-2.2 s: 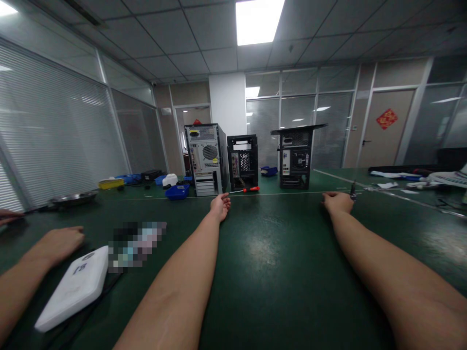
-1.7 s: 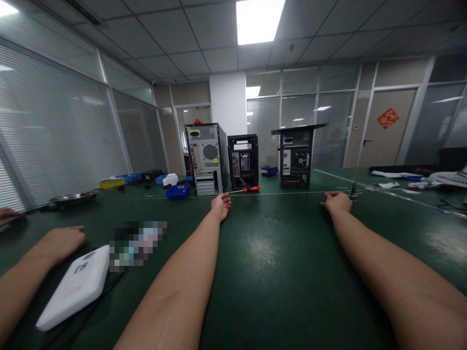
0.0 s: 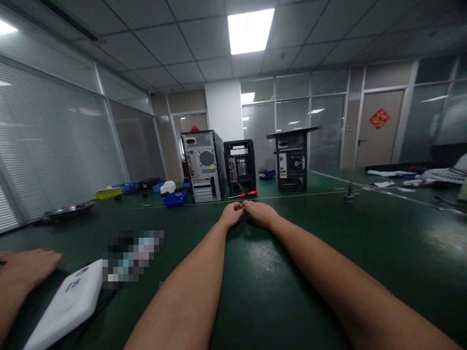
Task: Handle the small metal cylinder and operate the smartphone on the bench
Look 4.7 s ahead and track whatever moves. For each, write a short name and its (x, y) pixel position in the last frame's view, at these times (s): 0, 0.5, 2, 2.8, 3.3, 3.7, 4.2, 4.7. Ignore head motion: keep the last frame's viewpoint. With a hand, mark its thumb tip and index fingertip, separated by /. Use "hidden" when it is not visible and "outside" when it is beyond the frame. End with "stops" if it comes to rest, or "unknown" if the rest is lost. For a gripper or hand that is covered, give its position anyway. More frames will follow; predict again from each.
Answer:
right hand: (248, 213)/(244, 208) (258, 205)/(251, 194) (280, 197)/(282, 193) (313, 194)/(314, 192) (315, 199)/(316, 198) stops

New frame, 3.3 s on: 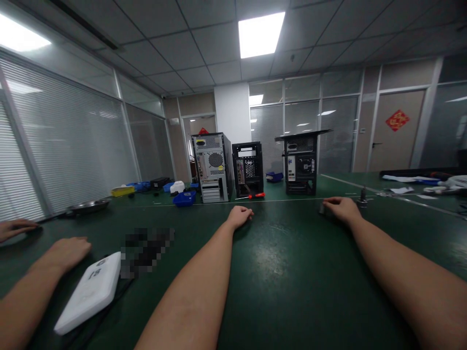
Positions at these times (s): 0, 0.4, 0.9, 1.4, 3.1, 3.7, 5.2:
right hand: (324, 203)/(325, 202) (324, 202)/(324, 201) (323, 200)/(323, 200) (322, 202)/(322, 202) (252, 214)/(248, 209) (253, 212)/(253, 205) (316, 201)/(319, 199)

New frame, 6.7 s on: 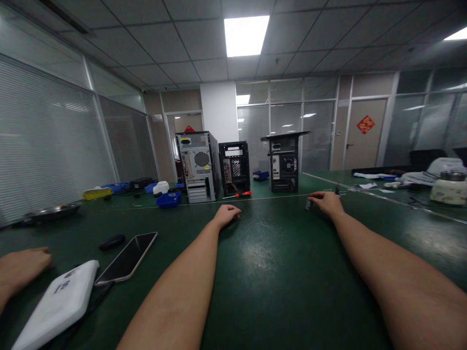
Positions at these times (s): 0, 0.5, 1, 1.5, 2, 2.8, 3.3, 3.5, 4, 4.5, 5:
small metal cylinder: (308, 205) (309, 205) (308, 206) (309, 206) (308, 206) (310, 205) (307, 206) (302, 209) (285, 219) (257, 235) (273, 217)
left hand: (241, 210)/(240, 211) (241, 210)/(240, 212) (241, 210)/(240, 212) (241, 210)/(240, 212) (241, 210)/(240, 212) (242, 210)/(240, 212) (242, 211)/(240, 213) (241, 211)/(239, 213) (248, 219)/(246, 220) (256, 240)/(258, 251) (244, 240)/(248, 238)
right hand: (310, 199)/(311, 196) (310, 199)/(311, 197) (307, 200)/(309, 200) (307, 198)/(310, 199) (305, 198)/(309, 199) (308, 199)/(311, 199) (303, 199)/(304, 198) (309, 200)/(313, 197) (286, 208)/(285, 207) (255, 246)/(249, 238) (263, 221)/(269, 207)

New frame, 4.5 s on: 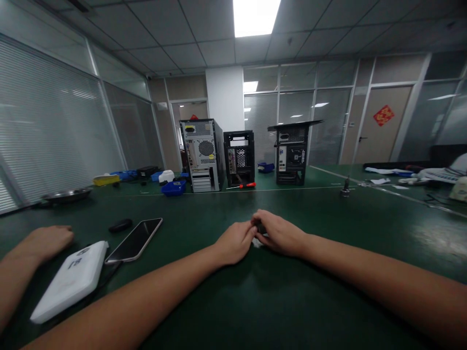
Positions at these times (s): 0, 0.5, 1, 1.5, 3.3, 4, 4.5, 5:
small metal cylinder: (259, 226) (277, 208) (265, 223) hidden (338, 207) stops
left hand: (258, 230)/(259, 241) (247, 230)/(250, 228) (252, 228)/(257, 227) (257, 230)/(259, 240) (254, 237)/(258, 239) stops
right hand: (257, 236)/(251, 228) (266, 212)/(272, 198) (258, 231)/(255, 220) (257, 233)/(257, 231) (343, 196)/(341, 194) (338, 202)/(337, 199) stops

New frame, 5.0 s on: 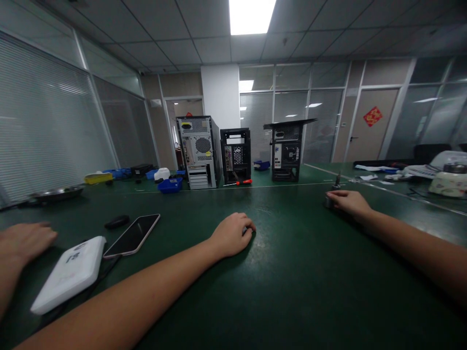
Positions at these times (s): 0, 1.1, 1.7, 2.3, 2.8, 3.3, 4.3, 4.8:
small metal cylinder: (329, 202) (331, 201) (331, 202) (329, 202) (328, 203) (330, 203) (268, 227) (264, 231)
right hand: (328, 195)/(329, 196) (331, 194)/(334, 193) (333, 196)/(329, 193) (331, 192)/(331, 194) (326, 194)/(328, 196) (330, 195)/(334, 198) (265, 234)/(258, 214) (265, 234)/(254, 218)

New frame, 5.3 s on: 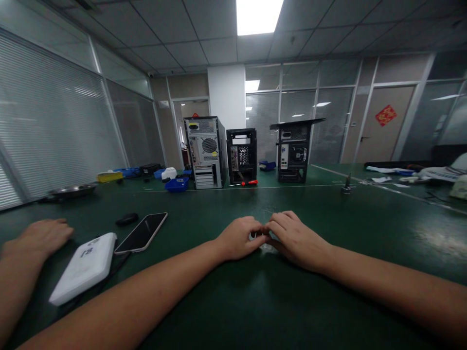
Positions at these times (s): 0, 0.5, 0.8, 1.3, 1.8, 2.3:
small metal cylinder: (291, 212) (310, 193) (324, 200) (343, 208) stops
right hand: (269, 241)/(265, 235) (302, 196)/(301, 196) (327, 199)/(327, 202) (341, 189)/(342, 190) (345, 197)/(343, 194) (342, 201)/(342, 200)

